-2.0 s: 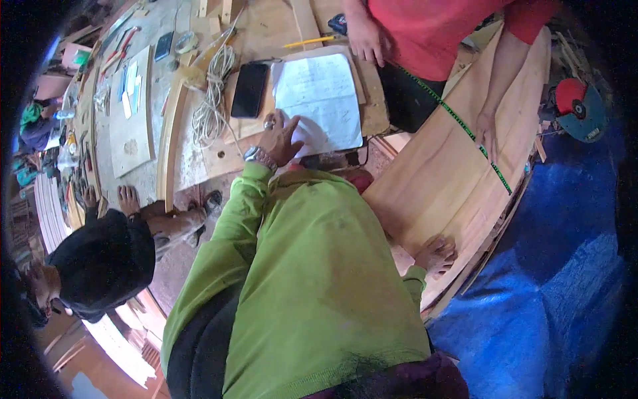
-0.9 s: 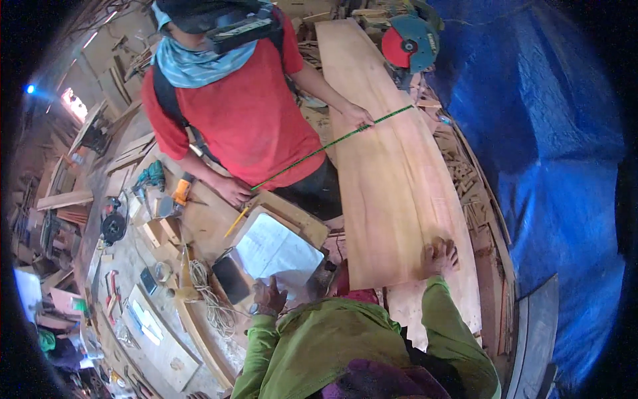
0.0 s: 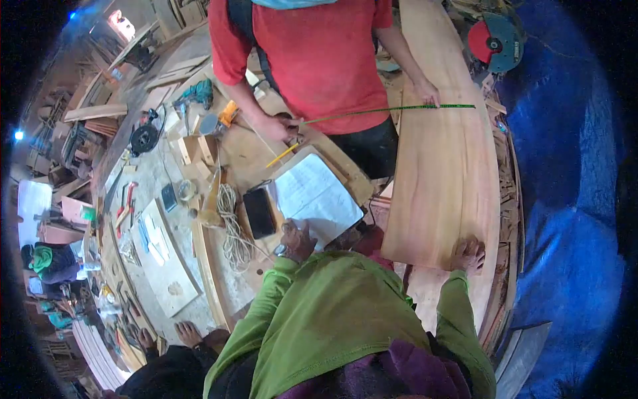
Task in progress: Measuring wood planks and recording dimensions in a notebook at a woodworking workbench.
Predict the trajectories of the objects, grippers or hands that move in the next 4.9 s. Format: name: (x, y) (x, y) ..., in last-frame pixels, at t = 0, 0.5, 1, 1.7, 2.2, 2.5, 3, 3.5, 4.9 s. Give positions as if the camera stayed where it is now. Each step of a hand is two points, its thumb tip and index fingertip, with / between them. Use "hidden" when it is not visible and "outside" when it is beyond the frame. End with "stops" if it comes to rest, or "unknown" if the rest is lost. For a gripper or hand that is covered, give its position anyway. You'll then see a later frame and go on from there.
left hand: (315, 241)/(307, 219) (316, 241)/(308, 220) (317, 241)/(306, 221) (313, 242)/(303, 222) (314, 242)/(306, 221) (314, 241)/(305, 219) (312, 234)/(297, 215) (314, 234)/(296, 213) (292, 225)/(292, 209)

